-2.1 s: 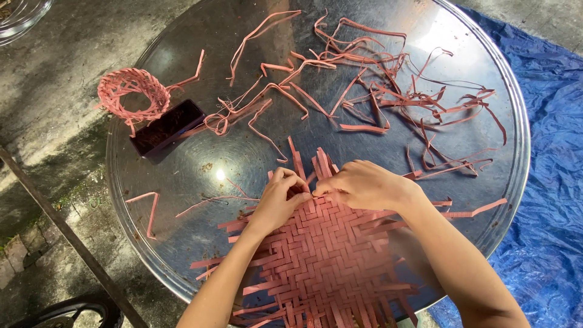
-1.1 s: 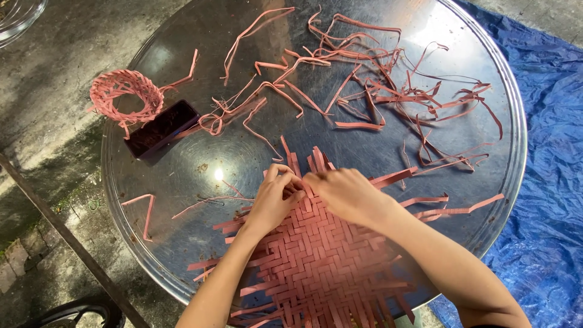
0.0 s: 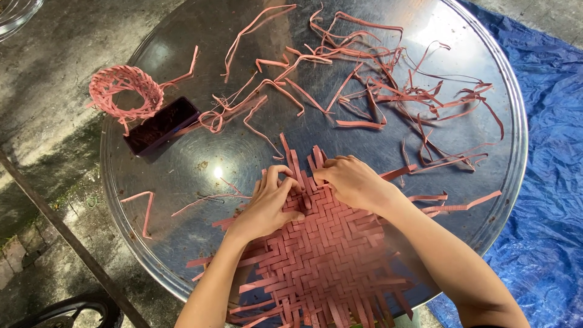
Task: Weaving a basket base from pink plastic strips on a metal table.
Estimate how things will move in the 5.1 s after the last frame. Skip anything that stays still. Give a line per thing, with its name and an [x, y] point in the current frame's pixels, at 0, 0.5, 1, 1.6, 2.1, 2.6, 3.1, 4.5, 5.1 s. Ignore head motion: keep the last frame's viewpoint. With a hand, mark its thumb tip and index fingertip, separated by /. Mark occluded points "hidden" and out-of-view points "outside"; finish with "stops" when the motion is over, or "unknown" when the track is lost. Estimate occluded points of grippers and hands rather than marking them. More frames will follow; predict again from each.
left hand: [305, 221]/[298, 195] [307, 221]/[300, 194] [322, 204]/[337, 180] [320, 198]/[330, 198] [320, 196]/[327, 196] [322, 197]/[329, 197] [317, 184]/[324, 182] [300, 221]/[295, 188] [307, 232]/[300, 190]
right hand: [333, 186]/[330, 188] [334, 187]/[327, 191] [350, 187]/[342, 182] [332, 163]/[325, 150] [325, 161]/[319, 156] [334, 164]/[335, 164] [349, 204]/[342, 210] [332, 201]/[326, 187] [330, 208]/[320, 180]

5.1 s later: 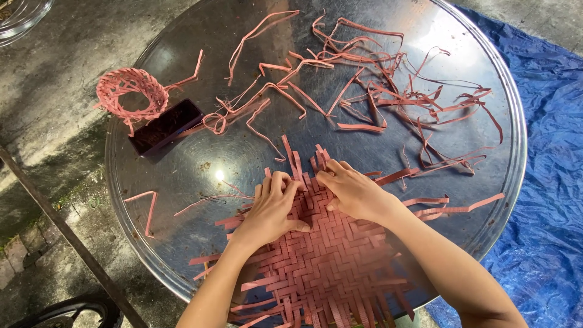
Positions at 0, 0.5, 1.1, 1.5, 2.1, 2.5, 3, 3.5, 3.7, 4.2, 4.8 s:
long bent pink plastic strip: [271, 85] [271, 85] [271, 85] [271, 85] [271, 85] [271, 85] [294, 68] [342, 127] [342, 131] [321, 171] [340, 145]
left hand: [307, 233]/[301, 191] [309, 231]/[300, 197] [311, 238]/[308, 190] [324, 265]/[314, 196] [320, 228]/[314, 187] [253, 129]/[251, 121] [268, 114]/[270, 107] [301, 191]/[318, 181] [305, 197]/[310, 170] [309, 201]/[318, 193] [269, 176]/[283, 172]
right hand: [331, 210]/[321, 181] [331, 210]/[321, 184] [329, 210]/[325, 188] [338, 203]/[325, 195] [338, 213]/[331, 205] [338, 211]/[330, 203] [329, 198]/[327, 193] [323, 160]/[329, 172] [321, 166]/[321, 178] [317, 170]/[316, 177] [334, 147]/[323, 154]

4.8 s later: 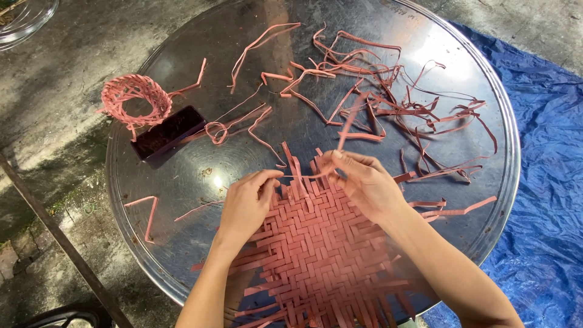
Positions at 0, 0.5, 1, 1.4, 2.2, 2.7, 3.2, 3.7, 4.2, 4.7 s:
long bent pink plastic strip: [339, 151] [320, 122] [377, 165] [388, 158] [331, 132] [274, 123] [302, 184] [305, 188] [315, 196] [307, 192]
left hand: [269, 181]/[283, 177] [268, 174]/[274, 174] [269, 165]/[267, 152] [279, 187]/[267, 183] [282, 196]/[269, 177] [276, 199]/[284, 189] [297, 202]/[301, 208] [299, 202]/[300, 213] [277, 200]/[283, 195] [282, 197]/[285, 183]
right hand: [333, 153]/[322, 160] [320, 170]/[318, 192] [322, 170]/[319, 175] [331, 158]/[328, 162] [337, 159]/[341, 145] [344, 150]/[330, 153] [328, 172]/[318, 180] [336, 181]/[311, 175] [344, 197]/[337, 182] [309, 192]/[319, 188]

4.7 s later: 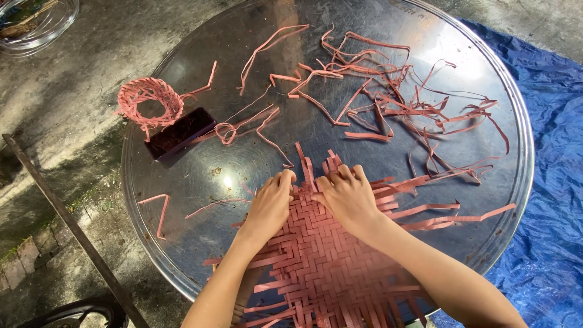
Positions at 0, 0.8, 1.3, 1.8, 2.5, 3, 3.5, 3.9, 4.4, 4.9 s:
long bent pink plastic strip: [314, 193] [326, 190] [315, 193] [319, 192] [337, 187] [340, 189] [345, 187] [355, 179] [309, 184] [332, 157]
left hand: [289, 198]/[292, 185] [294, 200]/[278, 156] [295, 189]/[282, 155] [272, 195]/[286, 169] [274, 201]/[277, 204] [282, 211]/[279, 210] [301, 205]/[307, 196] [305, 205]/[309, 196] [295, 206]/[292, 203] [293, 202]/[297, 198]
right hand: [317, 194]/[327, 190] [346, 188]/[351, 194] [307, 192]/[315, 190] [312, 195]/[318, 196] [310, 201]/[301, 197] [310, 200]/[303, 204] [322, 197]/[310, 189] [327, 191]/[315, 194] [322, 188]/[312, 178] [306, 192]/[300, 181]

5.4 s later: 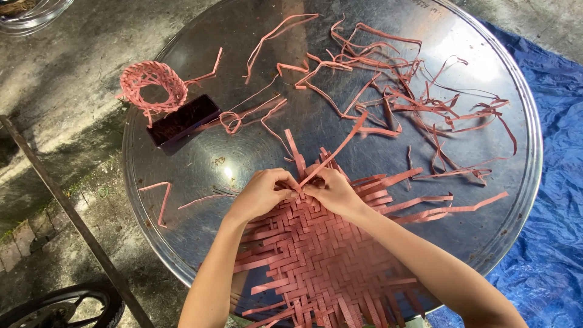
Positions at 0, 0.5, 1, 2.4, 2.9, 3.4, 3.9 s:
long bent pink plastic strip: [335, 153] [301, 160] [329, 152] [366, 176] stops
left hand: [296, 195]/[299, 191] [293, 194]/[295, 189] [299, 192]/[302, 188] [285, 213]/[291, 195] [293, 239]/[287, 191] [292, 239]/[285, 198] [296, 237]/[287, 193]
right hand: [304, 188]/[299, 182] [305, 199]/[303, 194] [319, 191]/[306, 194] [320, 186]/[320, 188] [316, 188]/[315, 193] [315, 191]/[315, 195] [321, 188]/[317, 196]

